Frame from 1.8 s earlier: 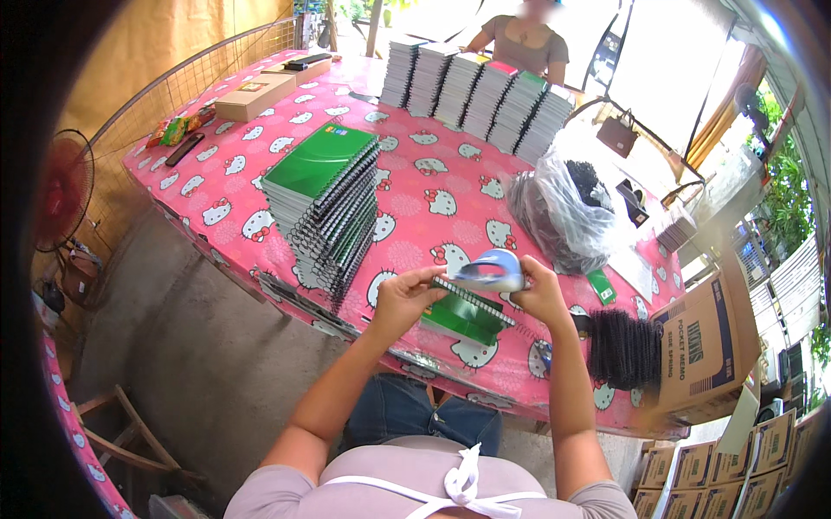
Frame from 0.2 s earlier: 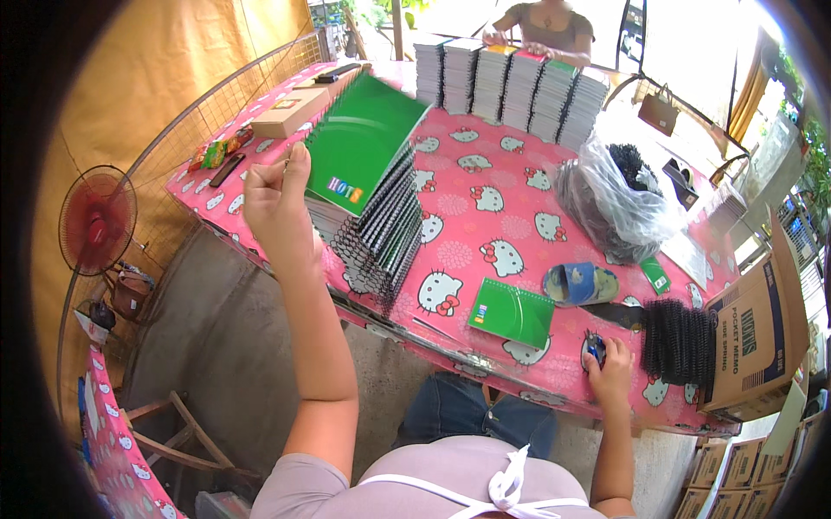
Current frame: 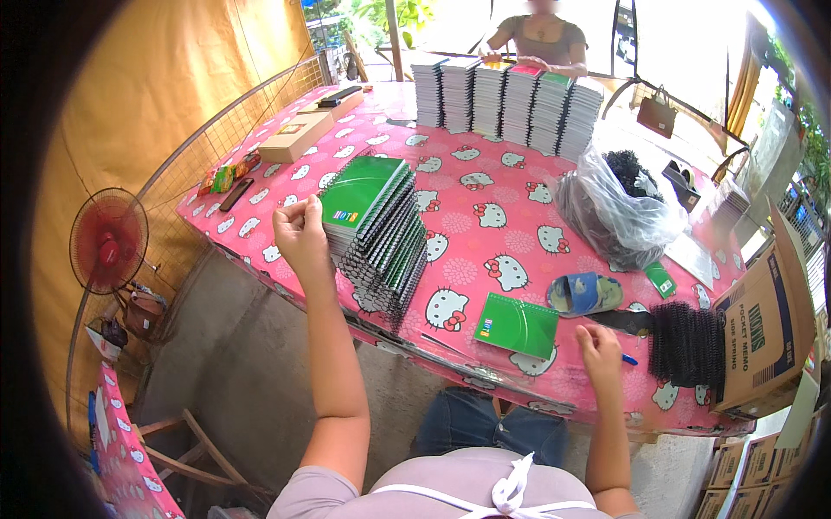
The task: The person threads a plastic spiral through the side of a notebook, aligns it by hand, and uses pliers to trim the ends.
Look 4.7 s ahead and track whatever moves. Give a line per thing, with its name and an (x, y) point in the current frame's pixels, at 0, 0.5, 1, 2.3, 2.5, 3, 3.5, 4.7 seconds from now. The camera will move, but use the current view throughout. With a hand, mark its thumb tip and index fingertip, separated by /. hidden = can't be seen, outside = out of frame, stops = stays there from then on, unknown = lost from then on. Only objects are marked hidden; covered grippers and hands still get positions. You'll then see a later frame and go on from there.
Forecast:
blue slide sandal: (584, 295) (584, 295) (584, 295) (584, 295) (584, 295) (584, 295) (584, 295) (616, 293)
green notebook: (517, 326) (532, 321) (541, 323) (525, 320) (524, 319) (522, 319) (521, 321) (526, 326)
left hand: (310, 194)/(304, 202) (501, 295)/(494, 254) (540, 322)/(545, 312) (547, 332)/(542, 322) (547, 330)/(543, 320) (543, 332)/(541, 318) (541, 332)/(539, 320) (541, 333)/(534, 317)
right hand: (572, 331)/(583, 327) (557, 324)/(568, 319) (653, 321)/(658, 323) (578, 338)/(574, 325) (570, 336)/(571, 323) (563, 328)/(566, 325) (553, 332)/(563, 324) (603, 321)/(606, 285)

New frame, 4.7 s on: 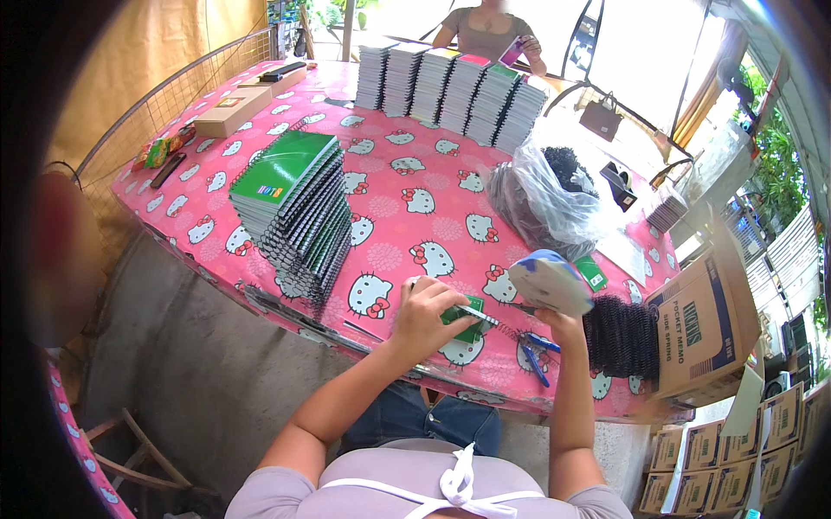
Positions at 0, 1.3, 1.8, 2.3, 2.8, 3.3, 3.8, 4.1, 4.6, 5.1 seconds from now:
blue slide sandal: (549, 283) hidden hidden (505, 271) stops
green notebook: (454, 313) hidden (431, 285) (462, 323) (454, 322) (342, 136) (287, 164) stops
green notebook: (467, 331) (467, 331) (467, 331) (467, 331) (467, 331) (467, 331) (467, 331) (467, 331) (457, 302) (455, 301)
black plastic spiral coil: hidden hidden hidden hidden hidden hidden hidden hidden (553, 303) (514, 318)
left hand: (471, 320)/(463, 304) (447, 267)/(446, 246) (447, 277)/(444, 258) (466, 310)/(473, 295) (451, 322)/(451, 299) (197, 216)/(215, 191) (209, 181)/(220, 180) (418, 270)/(429, 248) (463, 299)/(465, 284) (475, 314)/(467, 300)
right hand: (535, 310)/(538, 275) (470, 255)/(469, 230) (497, 248)/(499, 221) (468, 317)/(485, 300) (464, 319)/(466, 311) (390, 104)/(392, 88) (372, 150)/(390, 127) (580, 308)/(597, 310) (560, 310)/(561, 294) (505, 318)/(503, 305)

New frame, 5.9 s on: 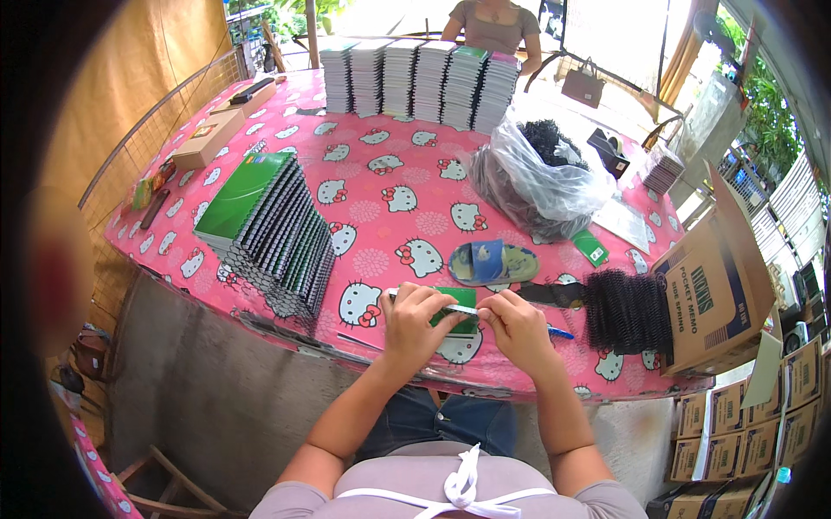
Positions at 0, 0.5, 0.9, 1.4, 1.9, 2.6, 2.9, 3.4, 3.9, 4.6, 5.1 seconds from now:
blue slide sandal: (493, 263) (493, 263) (492, 257) (498, 281) (469, 257) (486, 264) stops
blue-handled pliers: (558, 332) (558, 332) (558, 332) (558, 332) (558, 332) (532, 341) (487, 349) (465, 348) (549, 347) stops
green notebook: (439, 306) (443, 307) (450, 299) (458, 305) (450, 298) (429, 290) (449, 309) (430, 289) (238, 189) stops
green notebook: (462, 324) (462, 324) (462, 324) (462, 324) (462, 324) (462, 324) (462, 324) (462, 324) (462, 324) (441, 292) (443, 293)
black plastic spiral coil: (496, 317) (495, 314) (503, 311) (472, 303) (459, 288) (459, 288) (454, 305) (434, 280) hidden hidden hidden
left hand: (460, 317)/(451, 303) (465, 316)/(456, 304) (468, 309)/(459, 294) (465, 304)/(456, 286) (425, 286)/(421, 265) (441, 330)/(442, 317) (443, 328)/(438, 316) (403, 305)/(392, 306) (203, 195)/(196, 200) (446, 295)/(450, 285) (462, 298)/(457, 288)
right hand: (477, 318)/(485, 304) (477, 310)/(485, 309) (519, 278)/(517, 255) (516, 292)/(521, 276) (493, 274)/(494, 255) (528, 357)/(546, 331) (485, 367)/(494, 338) (478, 353)/(474, 337) (479, 304)/(498, 296) (511, 304)/(519, 287) (505, 310)/(505, 290)

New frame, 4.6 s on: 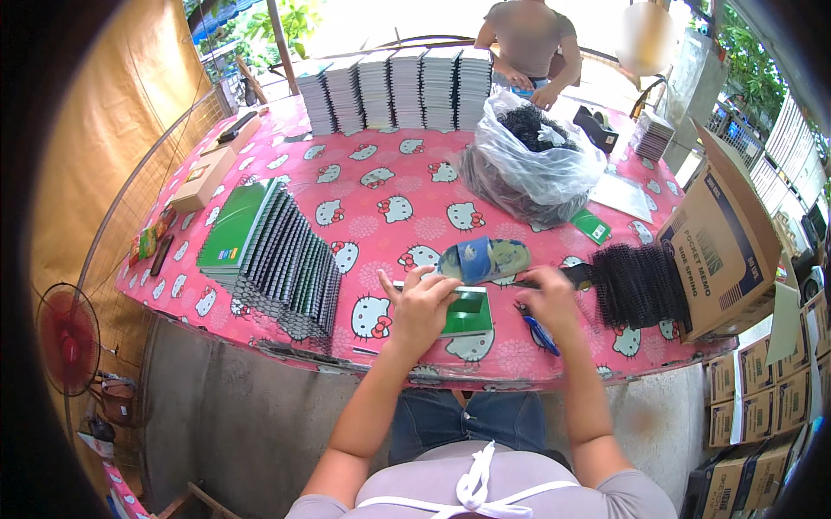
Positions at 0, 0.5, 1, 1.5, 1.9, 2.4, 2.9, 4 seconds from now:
blue slide sandal: (484, 259) (484, 259) (484, 259) (484, 259) (481, 261) (497, 266) (514, 249) (502, 262)
blue-handled pliers: (538, 328) (538, 328) (538, 328) (538, 328) (538, 328) (538, 328) (538, 328) (470, 342)
black plastic spiral coil: (530, 284) (515, 295) (503, 290) (497, 294) (501, 298) (492, 296) (458, 291) (460, 295)
left hand: (453, 296)/(456, 285) (469, 296)/(463, 288) (468, 295)/(461, 285) (462, 300)/(457, 287) (462, 304)/(457, 289) (467, 304)/(454, 289) (436, 290)/(426, 272) (456, 324)/(448, 313)
right hand: (520, 295)/(526, 277) (513, 303)/(511, 282) (492, 297)/(494, 292) (475, 297)/(487, 289) (512, 263)/(509, 248) (517, 272)/(515, 257) (503, 276)/(500, 260) (497, 351)/(503, 320)

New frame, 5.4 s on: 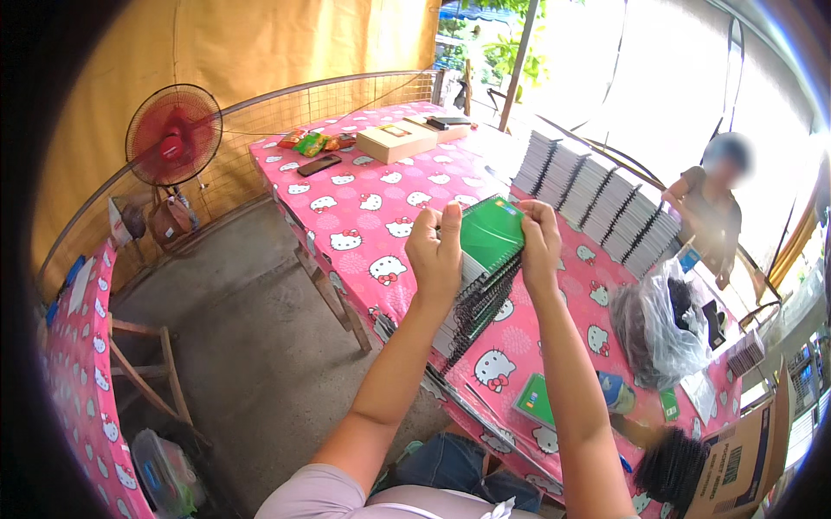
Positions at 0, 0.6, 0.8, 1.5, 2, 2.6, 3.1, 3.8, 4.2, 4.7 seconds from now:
blue slide sandal: (614, 392) (614, 392) (614, 392) (614, 392) (614, 392) (614, 392) (614, 392) (608, 386) (638, 424) (656, 436)
green notebook: (536, 401) (548, 404) (549, 403) (555, 397) (555, 397) (554, 400) (547, 396) (552, 399) (543, 392) (540, 395)
black plastic spiral coil: hidden hidden hidden (655, 436) (600, 419) (578, 407) hidden hidden hidden hidden
left hand: (446, 204)/(448, 216) (550, 380)/(546, 338) (535, 400)/(546, 359) (571, 403)/(570, 396) (572, 407)/(571, 395) (569, 404)/(573, 393) (574, 395)/(569, 378) (563, 401)/(565, 382) (558, 394)/(557, 376) (561, 391)/(559, 372)
right hand: (522, 212)/(525, 202) (574, 415)/(583, 419) (560, 410)/(571, 403) (655, 434)/(660, 431) (593, 415)/(599, 405) (574, 404)/(582, 400) (556, 388)/(569, 382) (586, 393)/(605, 370) (600, 420)/(610, 396) (590, 410)/(600, 389)

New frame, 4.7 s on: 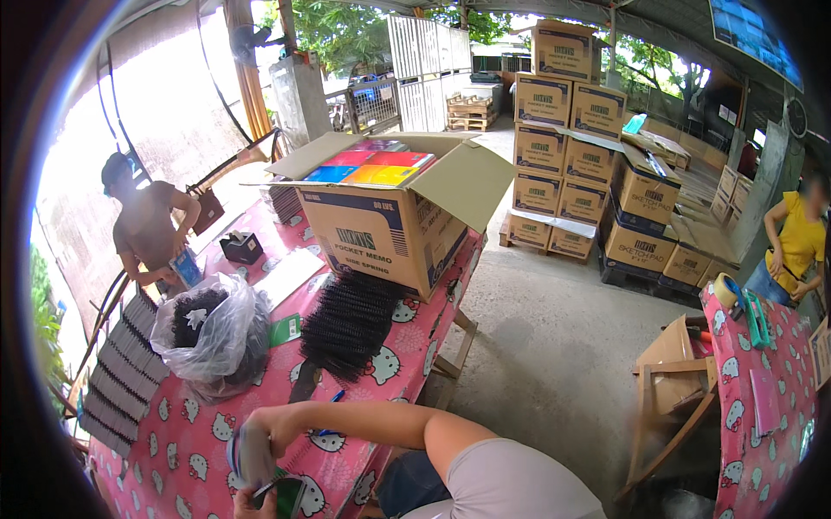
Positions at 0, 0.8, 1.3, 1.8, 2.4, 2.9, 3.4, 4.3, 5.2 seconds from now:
blue slide sandal: (252, 454) (232, 461) (265, 438) stops
green notebook: (280, 494) (271, 486) (268, 487) (266, 507) hidden hidden (271, 476) stops
left hand: (267, 484)/(252, 482) (249, 496)/(238, 491) (245, 503)/(236, 498) (271, 505)/(261, 499) (270, 506)/(262, 504) (271, 504)/(259, 505) (272, 515)/(260, 515) (274, 518)/(260, 516) outside
right hand: (279, 453)/(256, 445) (260, 465)/(239, 454) (258, 447)/(245, 428) (278, 507)/(264, 496) (273, 505)/(273, 499) (272, 503)/(272, 499) (286, 517)/(255, 506) outside/(267, 513) outside/(268, 516)

